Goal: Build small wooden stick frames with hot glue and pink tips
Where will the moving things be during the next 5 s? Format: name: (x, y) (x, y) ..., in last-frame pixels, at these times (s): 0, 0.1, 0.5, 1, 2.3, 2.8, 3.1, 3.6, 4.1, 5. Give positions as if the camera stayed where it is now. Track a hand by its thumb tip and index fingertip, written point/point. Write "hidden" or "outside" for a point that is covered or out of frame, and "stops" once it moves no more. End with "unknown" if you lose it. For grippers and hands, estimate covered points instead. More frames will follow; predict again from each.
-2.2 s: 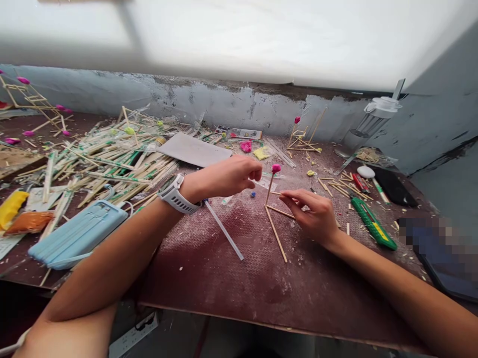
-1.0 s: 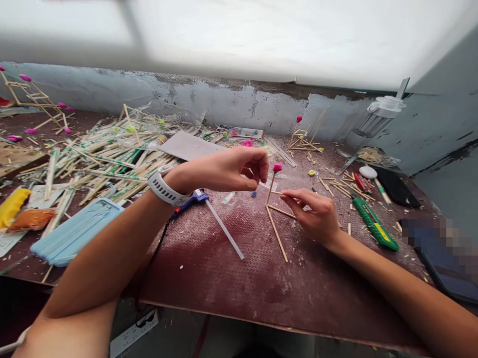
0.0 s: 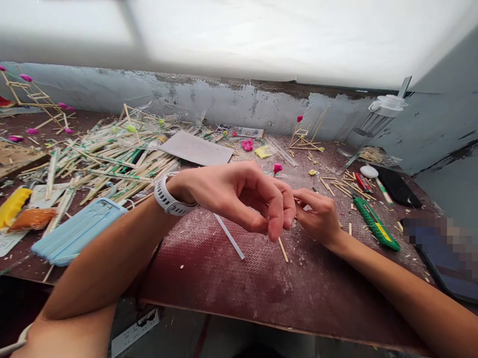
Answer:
wooden stick frame with pink tip: (272, 205) (272, 205) (272, 205) (272, 205) hidden (282, 245) (282, 245) (282, 245) (270, 200) (270, 200)
left hand: (271, 242)/(272, 248) (273, 242)/(280, 247) (271, 240)/(279, 252) (278, 236)/(285, 239) (304, 235)/(301, 226) (301, 239)/(307, 229) (298, 238)/(305, 233) (305, 244)/(309, 235) (255, 211)/(265, 229) (269, 188)/(268, 195)

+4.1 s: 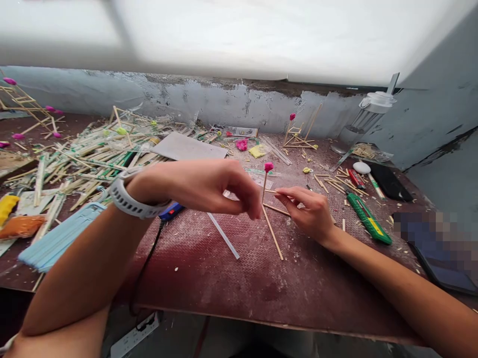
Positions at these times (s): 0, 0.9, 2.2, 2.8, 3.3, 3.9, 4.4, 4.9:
left hand: (245, 212)/(256, 229) (262, 188)/(261, 195) (262, 188)/(262, 195) (247, 184)/(262, 184) (248, 188)/(258, 190) (253, 181)/(253, 189) (264, 189)/(264, 186) (266, 187)/(268, 186)

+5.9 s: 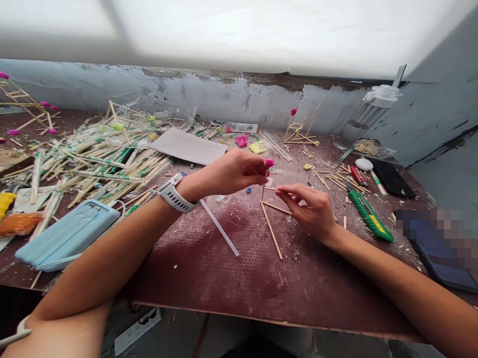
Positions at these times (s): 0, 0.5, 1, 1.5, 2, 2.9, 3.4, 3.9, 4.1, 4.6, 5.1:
left hand: (268, 181)/(263, 183) (267, 174)/(264, 173) (264, 176)/(260, 176) (267, 194)/(264, 193) (266, 194)/(263, 198) (267, 192)/(261, 197) (261, 196)/(258, 194) (262, 193)/(259, 196) (263, 193)/(259, 198) (262, 194)/(259, 199) (258, 200)/(260, 196)
right hand: (279, 195)/(275, 194) (301, 174)/(300, 175) (287, 197)/(289, 199) (277, 212)/(278, 213) stops

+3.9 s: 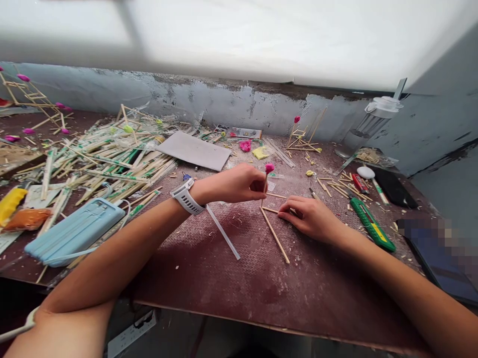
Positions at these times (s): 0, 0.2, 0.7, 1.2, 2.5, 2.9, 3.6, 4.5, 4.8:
wooden stick frame with pink tip: (262, 203) (262, 203) (263, 203) (262, 203) (265, 201) (263, 199) (269, 201) (278, 205) (278, 205)
short wooden stick: hidden hidden hidden hidden (288, 204) (289, 192) (309, 188) (331, 171) (352, 178)
left hand: (265, 197)/(262, 200) (266, 198)/(262, 202) (265, 198)/(262, 203) (261, 204)/(263, 199) (264, 203)/(263, 203) (264, 203)/(264, 203) (266, 201)/(263, 197) (261, 193)/(261, 193) (254, 176)/(243, 181)
right hand: (280, 214)/(280, 218) (280, 214)/(280, 217) (280, 214)/(280, 217) (280, 215)/(280, 217) (291, 207)/(295, 212) (291, 199)/(289, 198) (305, 189)/(300, 189) (319, 180)/(333, 165) (332, 185)/(352, 172)

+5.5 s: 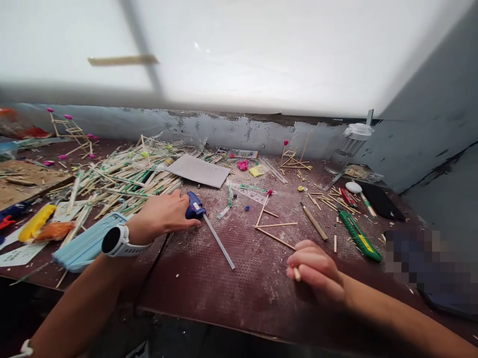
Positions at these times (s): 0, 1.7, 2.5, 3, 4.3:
short wooden stick: (297, 273) (276, 229) (273, 222) (275, 224) (274, 226)
blue hot glue gun: (194, 207) (228, 208) (230, 226) stops
left hand: (197, 221)/(183, 213) (230, 219)/(227, 217) (236, 240)/(230, 234) (234, 239)/(222, 237) (235, 241)/(219, 236)
right hand: (294, 268)/(289, 270) (272, 238)/(265, 232) (277, 228)/(272, 220) (278, 231)/(272, 224) (275, 232)/(271, 227)

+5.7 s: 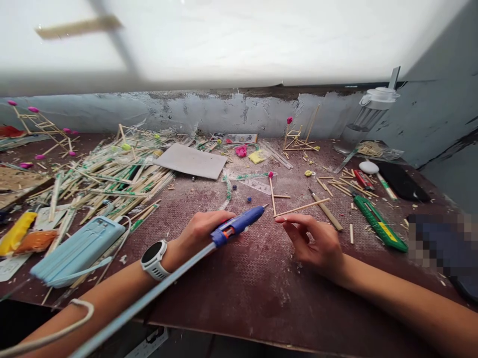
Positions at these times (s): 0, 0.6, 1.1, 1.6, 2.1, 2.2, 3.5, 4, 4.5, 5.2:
wooden stick frame with pink tip: (275, 206) (275, 206) (275, 206) (275, 206) (275, 205) (272, 204) (262, 199) (269, 210) stops
short wooden stick: (282, 220) (283, 220) (284, 221) (294, 227) (296, 233) (298, 235) (290, 215) (284, 206) (282, 207) (298, 200)
blue hot glue gun: (236, 226) (198, 194) (195, 201) (191, 198) stops
left hand: (238, 234)/(237, 227) (205, 208)/(186, 202) (208, 208)/(187, 200) (254, 184)/(257, 188) (272, 188)/(269, 187) (273, 184)/(270, 185) (265, 182)/(262, 179) (271, 196)/(268, 196) (270, 199)/(269, 200) (271, 204)/(270, 204)
right hand: (287, 227)/(281, 221) (286, 226)/(283, 223) (288, 226)/(287, 222) (296, 232)/(296, 223) (295, 239)/(293, 234) (296, 241)/(294, 235) (297, 223)/(293, 221) (290, 212)/(288, 212) (290, 213)/(283, 211) (310, 207)/(306, 207)

